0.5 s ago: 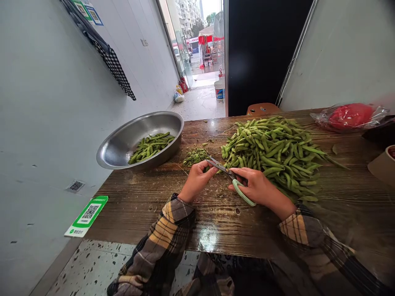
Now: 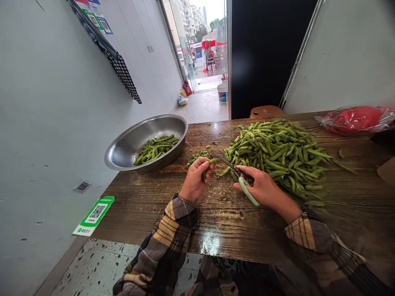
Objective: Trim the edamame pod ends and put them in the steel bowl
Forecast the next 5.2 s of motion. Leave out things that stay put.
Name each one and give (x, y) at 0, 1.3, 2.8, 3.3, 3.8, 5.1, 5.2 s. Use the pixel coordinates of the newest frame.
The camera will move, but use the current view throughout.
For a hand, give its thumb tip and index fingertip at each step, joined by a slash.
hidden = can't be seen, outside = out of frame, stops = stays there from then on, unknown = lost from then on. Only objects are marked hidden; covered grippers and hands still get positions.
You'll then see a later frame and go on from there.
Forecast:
scissors with mint-green handles: (239, 176) (247, 167) (240, 177) (239, 180) (242, 177) (244, 166) (246, 166)
green edamame pod: (210, 162) (208, 173) hidden hidden hidden hidden hidden
green edamame pod: hidden hidden (212, 167) (210, 169) (214, 162) (184, 146) (164, 132)
left hand: (211, 163)/(208, 163) (212, 163)/(211, 166) (222, 167)/(222, 166) (221, 169)/(219, 172) (214, 164)/(212, 163) (182, 147)/(183, 145) (158, 131)/(161, 129)
right hand: (234, 185)/(235, 168) (240, 173)/(242, 161) (235, 186)/(234, 170) (237, 188)/(233, 176) (236, 185)/(235, 168) (241, 172)/(241, 160) (242, 171)/(243, 160)

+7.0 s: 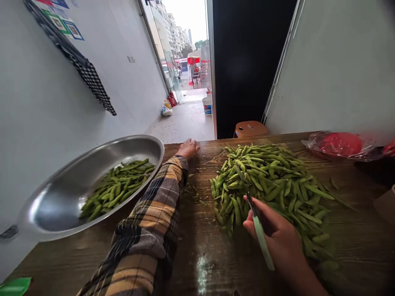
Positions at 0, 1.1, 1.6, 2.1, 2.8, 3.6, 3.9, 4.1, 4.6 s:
scissors with mint-green handles: (254, 215) (266, 202) (268, 201) (269, 199) (261, 204) (234, 237) (234, 242) (234, 240) (239, 242)
green edamame pod: hidden hidden hidden hidden (229, 212) (203, 231) (206, 237) (204, 238) (208, 243)
left hand: (199, 148)/(197, 145) (251, 186)/(246, 183) (223, 189)/(224, 182) unknown
right hand: (243, 221)/(245, 202) (256, 211)/(259, 189) unknown

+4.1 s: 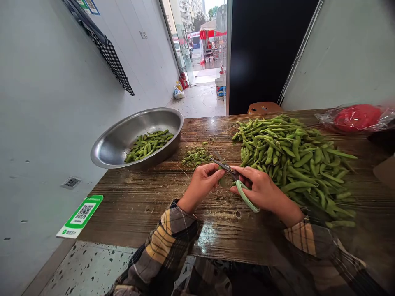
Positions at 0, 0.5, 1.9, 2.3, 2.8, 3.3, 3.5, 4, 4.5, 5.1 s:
scissors with mint-green handles: (237, 178) (241, 180) (240, 175) (243, 177) (257, 157) (244, 171) (242, 174) (240, 175) (241, 177) (243, 173)
green edamame pod: (215, 173) (218, 178) (215, 162) (213, 164) hidden hidden hidden hidden hidden hidden
green edamame pod: hidden hidden hidden hidden (242, 175) (216, 159) (215, 163) (217, 166) (215, 166) (211, 158)
left hand: (227, 171)/(227, 175) (224, 173)/(215, 180) (216, 164)/(216, 160) (210, 160)/(210, 161) (240, 183)/(240, 181) (222, 165)/(220, 159) (223, 165)/(223, 163) (226, 168)/(224, 168) (224, 168)/(223, 167) (210, 159)/(206, 158)
right hand: (233, 188)/(230, 169) (237, 190)/(232, 177) (233, 183)/(234, 166) (237, 181)/(235, 168) (249, 164)/(250, 151) (239, 178)/(239, 160) (236, 183)/(235, 163) (234, 184)/(233, 165) (236, 183)/(233, 169) (236, 183)/(236, 164)

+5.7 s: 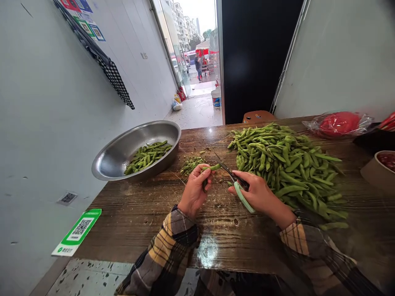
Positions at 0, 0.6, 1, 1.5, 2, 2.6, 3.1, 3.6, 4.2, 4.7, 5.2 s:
scissors with mint-green handles: (235, 182) (254, 164) (251, 165) (244, 173) (239, 184) (238, 185) (238, 183) (236, 183) (243, 171) (266, 155) (283, 147)
green edamame pod: (212, 169) (210, 179) hidden hidden hidden hidden hidden hidden hidden hidden hidden
green edamame pod: hidden (234, 186) (234, 183) (217, 171) (211, 173) (209, 176) (208, 168) (215, 175) (197, 179) hidden hidden
left hand: (212, 171)/(209, 169) (217, 171)/(214, 173) (233, 188)/(236, 186) (220, 174)/(218, 171) (217, 172)/(217, 170) (220, 175)/(220, 177) (209, 170)/(207, 169) (218, 174)/(216, 174) (201, 164)/(199, 169) (165, 139)/(154, 129) outside/(308, 277)
right hand: (230, 188)/(230, 174) (245, 172)/(246, 159) (244, 172)/(244, 159) (239, 179)/(239, 166) (234, 193)/(231, 175) (234, 193)/(230, 180) (234, 191)/(231, 174) (232, 191)/(230, 175) (238, 178)/(238, 166) (259, 159)/(256, 150) (274, 150)/(270, 143)

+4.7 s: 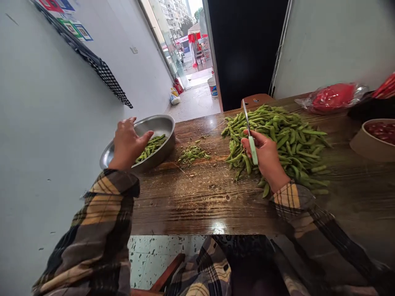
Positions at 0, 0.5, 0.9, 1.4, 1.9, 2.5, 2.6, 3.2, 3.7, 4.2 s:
scissors with mint-green handles: (250, 136) (264, 126) (260, 128) (256, 129) (247, 136) (235, 158) (233, 159) (231, 165) stops
green edamame pod: hidden hidden hidden hidden (225, 153) (209, 151) (207, 152) (212, 159) (202, 154) (197, 149)
left hand: (157, 131)/(146, 122) (282, 250)/(286, 233) (238, 171)/(245, 169) (235, 148)/(233, 149) (226, 157)/(228, 156) (210, 154)/(212, 155) (210, 155)/(211, 156) (216, 159)/(216, 163) (208, 155)/(207, 158) (199, 152)/(199, 151)
right hand: (243, 140)/(243, 132) (254, 129)/(253, 123) unknown

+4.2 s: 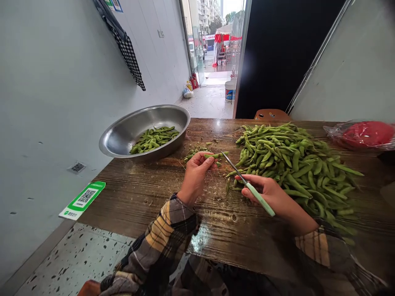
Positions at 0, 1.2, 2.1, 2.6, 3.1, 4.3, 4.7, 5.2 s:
scissors with mint-green handles: (246, 183) (250, 181) (247, 183) (257, 172) (254, 175) (248, 186) stops
green edamame pod: (212, 155) (220, 161) (222, 161) (219, 167) hidden hidden hidden hidden
left hand: (216, 159)/(214, 157) (222, 164)/(221, 162) (221, 163)/(220, 162) (226, 171)/(224, 174) (230, 172)/(228, 175) (228, 170)/(226, 169) (231, 170)/(227, 173) (228, 171)/(226, 174)
right hand: (242, 192)/(235, 180) (243, 190)/(237, 177) (239, 189)/(236, 178) (249, 178)/(245, 169) (246, 181)/(242, 170) (241, 200)/(235, 178) (240, 197)/(237, 178) (239, 195)/(235, 182)

